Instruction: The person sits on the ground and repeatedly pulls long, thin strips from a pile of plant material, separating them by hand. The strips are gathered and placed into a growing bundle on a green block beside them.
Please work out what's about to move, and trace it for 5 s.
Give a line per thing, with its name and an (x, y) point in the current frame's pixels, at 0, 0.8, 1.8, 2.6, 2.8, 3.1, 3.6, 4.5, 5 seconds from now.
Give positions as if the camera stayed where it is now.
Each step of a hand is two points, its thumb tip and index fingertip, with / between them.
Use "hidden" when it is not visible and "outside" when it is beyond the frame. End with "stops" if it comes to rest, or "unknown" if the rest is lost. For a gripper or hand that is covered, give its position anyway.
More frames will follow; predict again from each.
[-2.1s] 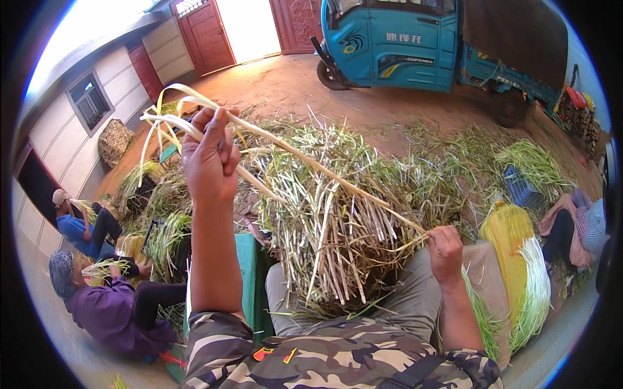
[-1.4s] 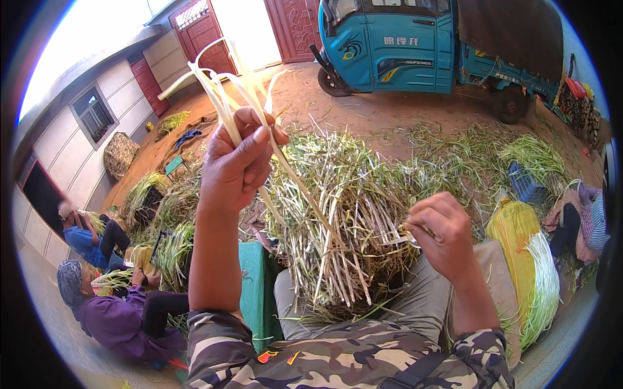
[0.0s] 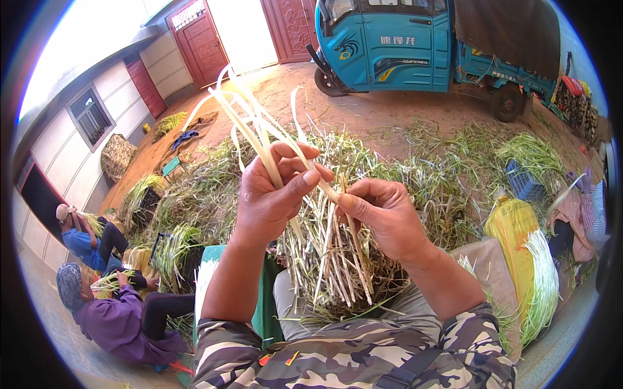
bunch of peeled pale stalks: (268, 163) (234, 159) (189, 151) (198, 154) (212, 158) (249, 161) (279, 176) (284, 225) (293, 220)
long pale stalk: (316, 177) (298, 178) (263, 149) (264, 154) (277, 167) (312, 173) (348, 155) (303, 207) (308, 214)
thin peeled sheath strip: hidden hidden (377, 208) (407, 244) (417, 272) stops
left hand: (314, 173)/(311, 154) (260, 145)/(261, 129) (166, 112)/(168, 105) (165, 108)/(171, 98) (189, 109)/(194, 100) (240, 118)/(247, 111) (271, 136)/(283, 133) (260, 190)/(282, 177) (256, 187)/(270, 171)
right hand: (342, 197)/(335, 202) (353, 212)/(356, 210) (415, 227)/(408, 224) (433, 243)/(428, 234) (432, 232)/(428, 213) (397, 246)/(384, 217) (414, 221)/(402, 241) (336, 238)/(340, 242) (353, 236)/(332, 233)

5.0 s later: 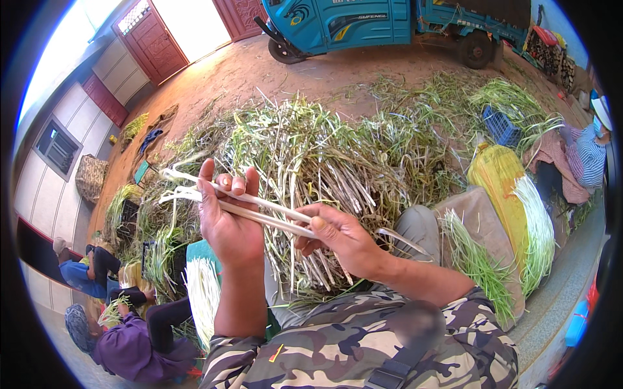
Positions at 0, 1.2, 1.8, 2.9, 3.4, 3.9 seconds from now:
bunch of peeled pale stalks: (243, 212) (184, 199) (293, 172) (299, 155) (266, 145) (265, 162)
long leafy stalk: hidden hidden (343, 148) outside (376, 64) (329, 145)
left hand: (197, 184)/(210, 162) (162, 176)/(189, 186) (302, 151)/(313, 153) (311, 141)/(312, 140) (282, 116)/(288, 118) (289, 138)/(288, 139)
right hand: (313, 218)/(291, 216) (367, 159)/(368, 148) (360, 161)/(362, 157) (453, 6)/(459, 17) (379, 80)/(376, 93) (339, 163)/(333, 172)

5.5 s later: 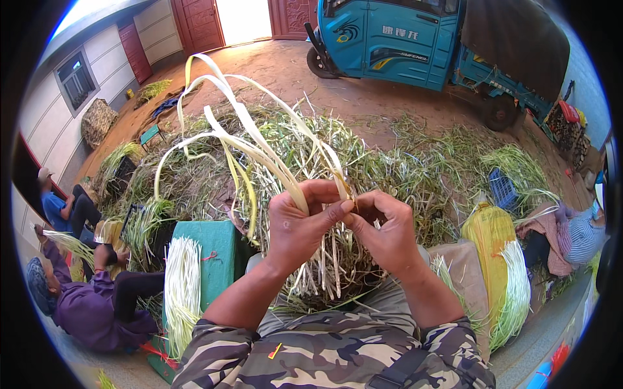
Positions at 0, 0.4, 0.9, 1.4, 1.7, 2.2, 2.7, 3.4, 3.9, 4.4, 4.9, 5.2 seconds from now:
bunch of peeled pale stalks: (290, 185) (289, 186) (277, 183) (245, 173) (224, 177) (208, 164) (249, 151) (235, 150) (212, 148) (178, 151) (154, 163) (175, 170)
long leafy stalk: (341, 185) (338, 186) (326, 185) (314, 169) (311, 150) (268, 148) (317, 181) (303, 197) (285, 146) (261, 138) (193, 164) (220, 166)
left hand: (348, 206)/(341, 191) (346, 205)/(338, 189) (329, 187)/(323, 171) (269, 152)/(264, 140) (228, 143)/(224, 136) (216, 128)/(213, 117) (300, 149)/(301, 123) (271, 136)/(278, 108) (216, 107)/(218, 87) (160, 110)/(162, 97) (123, 126)/(127, 113) (148, 125)/(154, 109)
right hand: (345, 218)/(351, 210) (351, 216)/(353, 213) (356, 212)/(361, 207) (415, 195)/(419, 190) (472, 173)/(470, 167) (458, 157)/(458, 154) (352, 178)/(351, 151) (351, 194)/(341, 186) (397, 208)/(388, 205) (432, 195)/(425, 192) (461, 164)/(454, 162) (418, 171)/(414, 154)

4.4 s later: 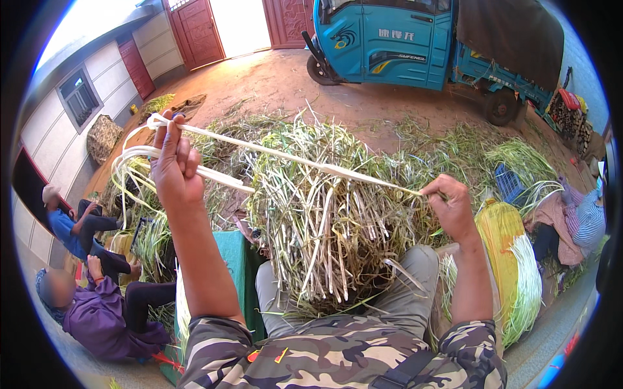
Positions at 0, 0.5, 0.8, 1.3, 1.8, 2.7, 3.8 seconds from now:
bunch of peeled pale stalks: (185, 165) (162, 177) (183, 183) (236, 183) (247, 209) (273, 216) (293, 236)
long leafy stalk: (263, 150) (200, 177) (226, 178) (286, 191) (315, 173) hidden hidden
stalk with yellowish leaves: hidden hidden hidden hidden hidden (327, 222) (342, 223)
left hand: (166, 127)/(167, 114) (130, 143)/(133, 130) (155, 141)/(159, 126) (229, 143)/(233, 131) (240, 177)/(259, 171) (296, 221)/(297, 226) (328, 257)/(318, 256)
right hand: (433, 195)/(426, 193) (461, 162)/(454, 161) (419, 172)/(414, 155) (336, 252)/(321, 242) (338, 212)/(333, 221) (342, 233)/(347, 228) (338, 219)/(333, 226)

